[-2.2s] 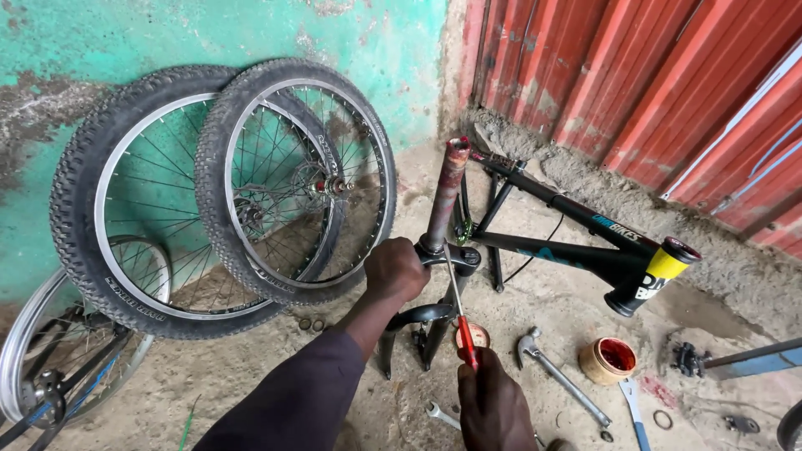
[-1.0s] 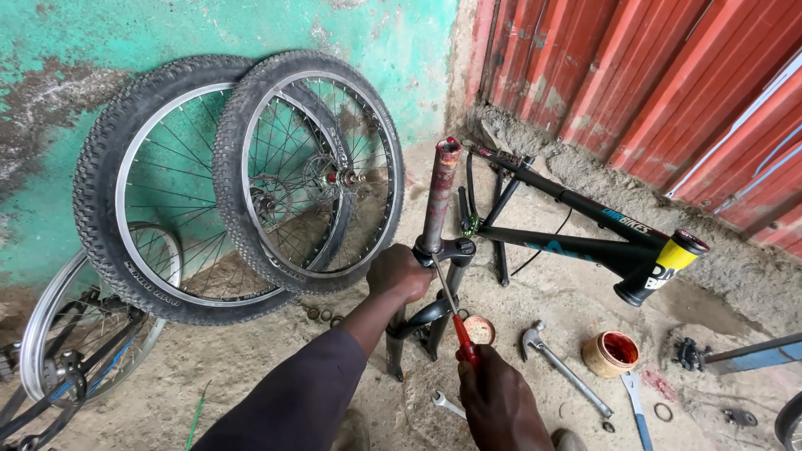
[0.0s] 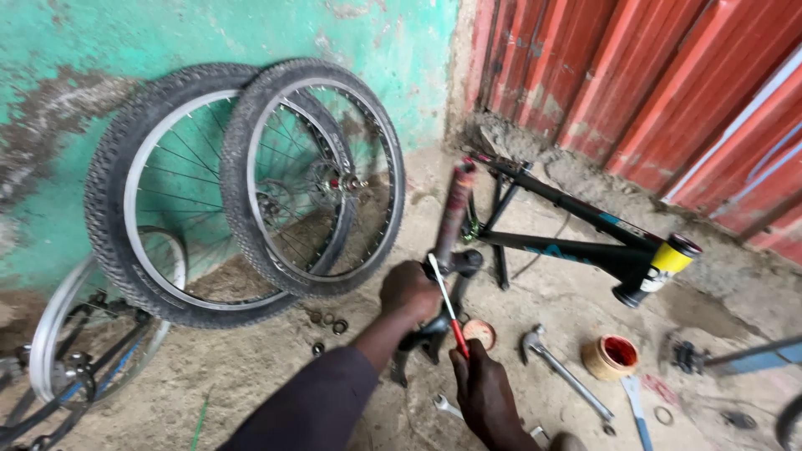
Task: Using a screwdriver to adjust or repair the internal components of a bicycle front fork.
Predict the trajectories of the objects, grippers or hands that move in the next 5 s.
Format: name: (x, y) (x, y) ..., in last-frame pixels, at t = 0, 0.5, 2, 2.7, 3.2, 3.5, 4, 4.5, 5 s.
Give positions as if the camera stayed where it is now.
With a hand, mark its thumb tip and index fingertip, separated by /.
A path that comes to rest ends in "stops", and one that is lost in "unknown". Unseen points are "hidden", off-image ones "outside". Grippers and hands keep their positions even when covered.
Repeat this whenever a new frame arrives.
black bicycle suspension fork: (440, 266) (442, 276) (424, 265) (419, 270) (416, 264) (410, 256) (429, 257) (422, 251) (434, 263)
red-handled screwdriver: (454, 322) (461, 337) (462, 320) (456, 326) (456, 315) (444, 313) (461, 313) (447, 316) (446, 322)
left hand: (436, 288)/(425, 294) (454, 301)/(447, 305) (441, 284)/(433, 286) (437, 290)/(428, 286) (432, 284)/(427, 278) (429, 277)/(420, 278) (427, 269)/(442, 270) (405, 249)/(438, 264) (409, 254)/(443, 279)
right hand: (452, 360)/(461, 366) (476, 380)/(469, 386) (478, 353)/(475, 358) (462, 358)/(460, 355) (469, 349)/(466, 340) (461, 350)/(461, 340) (474, 340)/(471, 337) (451, 348)/(453, 336) (453, 364)/(449, 359)

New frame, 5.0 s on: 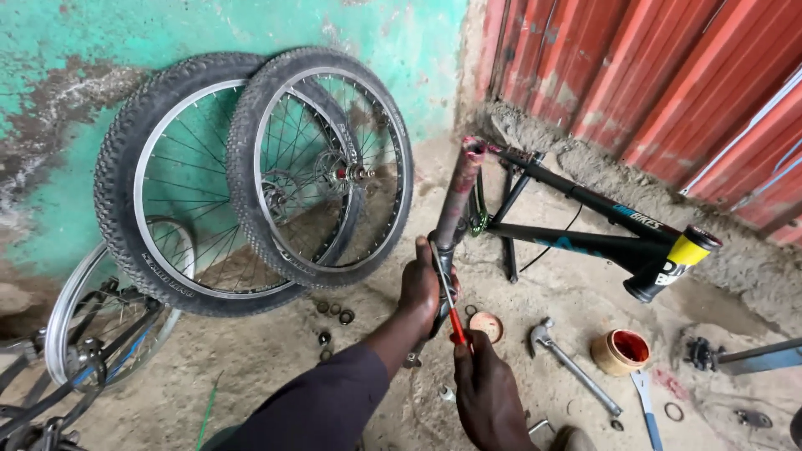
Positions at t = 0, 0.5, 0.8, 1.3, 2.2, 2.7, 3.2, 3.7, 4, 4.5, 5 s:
black bicycle suspension fork: (441, 251) (430, 254) (431, 250) (425, 250) (419, 251) (423, 250) (425, 251) (408, 253) (439, 242) stops
red-handled screwdriver: (452, 309) (451, 321) (456, 310) (453, 309) (449, 310) (451, 313) (449, 310) (472, 301) (486, 284) (481, 284) (476, 288)
left hand: (416, 242)/(450, 267) (398, 230)/(439, 239) (417, 237)/(444, 256) (455, 270)/(448, 273) (443, 265)/(442, 266) (446, 267)/(446, 266) (435, 245)/(444, 268) (425, 274)/(419, 270) (431, 266)/(432, 252) (431, 262)/(431, 251) (434, 264)/(425, 247)
right hand: (459, 352)/(456, 346) (462, 360)/(457, 356) (466, 349)/(458, 344) (460, 334)/(456, 342) (454, 335)/(450, 352) (454, 338)/(450, 350) (458, 345)/(466, 346) (490, 334)/(485, 337) (499, 315)/(494, 313) (500, 318)/(491, 314) (485, 317)/(479, 308)

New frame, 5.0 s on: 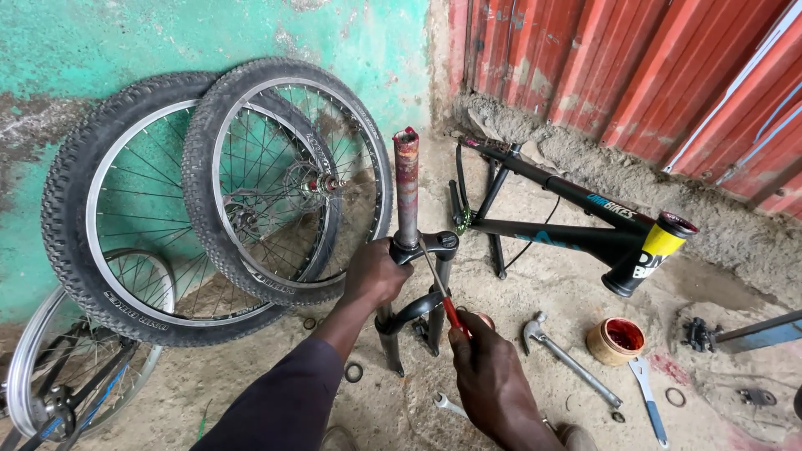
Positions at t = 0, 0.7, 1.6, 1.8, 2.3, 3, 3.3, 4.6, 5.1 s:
red-handled screwdriver: (446, 299) (451, 299) (445, 303) (444, 306) (442, 307) (460, 298) (461, 299) (461, 308) (463, 310)
left hand: (409, 275)/(399, 258) (402, 275)/(403, 266) (409, 284)/(405, 278) (406, 286)/(403, 278) (403, 283)/(399, 276) (406, 290)/(401, 279) (414, 292)/(411, 281) (415, 280)/(411, 278) (408, 286)/(401, 277)
right hand: (455, 330)/(452, 319) (466, 324)/(461, 336) (460, 335)/(452, 299) (459, 342)/(449, 303) (451, 345)/(447, 303) (473, 325)/(471, 296) (473, 329)/(465, 297) (473, 348)/(465, 306) (471, 348)/(466, 306)

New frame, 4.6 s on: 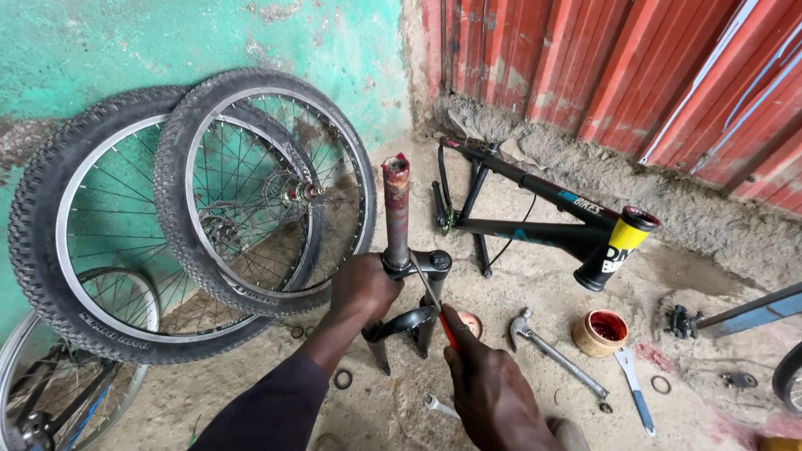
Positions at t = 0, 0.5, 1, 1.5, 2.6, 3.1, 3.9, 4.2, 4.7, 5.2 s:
black bicycle suspension fork: (399, 267) (395, 266) (392, 264) (393, 264) (408, 270) (408, 273) (407, 273) (409, 272) (413, 278) (418, 272)
red-handled screwdriver: (440, 313) (442, 315) (439, 311) (437, 308) (453, 319) (456, 322) (453, 324) (453, 323) (445, 345) (470, 313)
left hand: (395, 286)/(392, 284) (390, 292)/(382, 283) (389, 289)/(381, 281) (390, 284)/(384, 279) (412, 266)/(389, 275) (408, 271)/(390, 274) (405, 271)/(394, 271) (406, 270)/(392, 275) (401, 285)/(396, 284) (401, 270)/(414, 265)
right hand: (452, 354)/(444, 311) (451, 353)/(445, 310) (446, 346)/(440, 307) (449, 342)/(443, 306) (461, 347)/(458, 364) (459, 354)/(459, 364) (456, 355)/(451, 365) (453, 358)/(447, 369) (457, 392)/(451, 379) (488, 354)/(491, 340)

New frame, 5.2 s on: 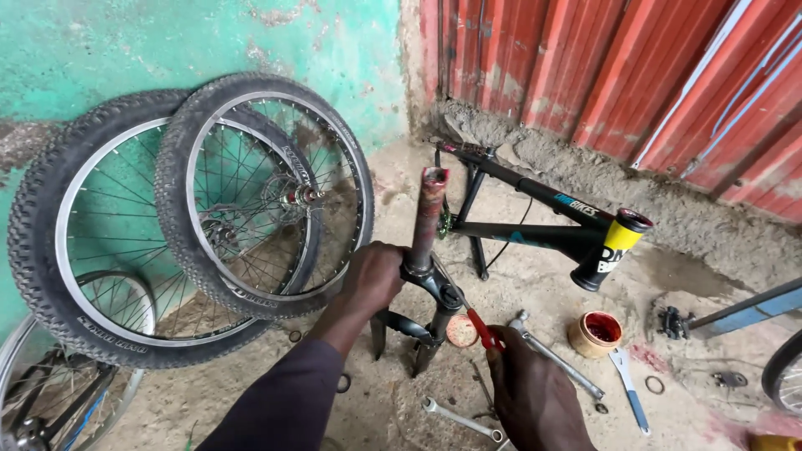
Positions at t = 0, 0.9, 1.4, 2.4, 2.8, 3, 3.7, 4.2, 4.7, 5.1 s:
black bicycle suspension fork: (419, 272) (412, 278) (416, 277) (409, 261) (391, 248) (371, 252) (365, 238) (373, 239) stops
red-handled screwdriver: (471, 312) (465, 328) (424, 367) (451, 243) (431, 233) (422, 237) (424, 283) (413, 280) stops
left hand: (401, 270)/(414, 265) (404, 274)/(401, 278) (397, 274)/(403, 275) (388, 255)/(403, 242) (370, 255)/(348, 239) (361, 254)/(385, 256) (383, 252)/(377, 252) (388, 255)/(382, 259) stops
right hand: (490, 353)/(492, 339) (473, 368)/(478, 371) (443, 400)/(443, 382) (426, 290)/(436, 283) (401, 280)/(418, 274) (398, 278)/(402, 275) (451, 317)/(444, 286) (437, 314)/(431, 286) (438, 317)/(433, 291) (431, 314)/(427, 292)

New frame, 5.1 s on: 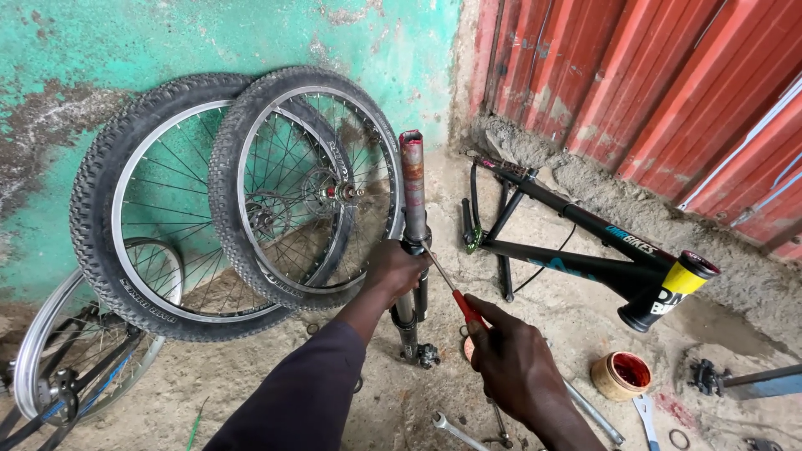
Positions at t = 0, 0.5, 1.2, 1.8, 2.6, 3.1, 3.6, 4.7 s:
black bicycle suspension fork: (415, 244) (420, 242) (427, 247) (391, 242) (399, 255) (394, 254) (392, 258) (402, 263)
red-handled screwdriver: (455, 292) (448, 300) (437, 306) (456, 281) (452, 296) (442, 297) (451, 297) (456, 299)
left hand: (430, 265)/(423, 263) (429, 266)/(421, 264) (440, 273)/(428, 273) (394, 262)/(387, 248) (404, 269)/(398, 255) (399, 270)/(392, 255) (400, 270)/(388, 258) (405, 273)/(394, 263)
right hand: (474, 327)/(469, 304) (455, 336)/(458, 307) (441, 341)/(442, 315) (464, 320)/(462, 311) (471, 331)/(455, 298) (458, 337)/(451, 303) (469, 334)/(465, 305) (477, 341)/(465, 305)

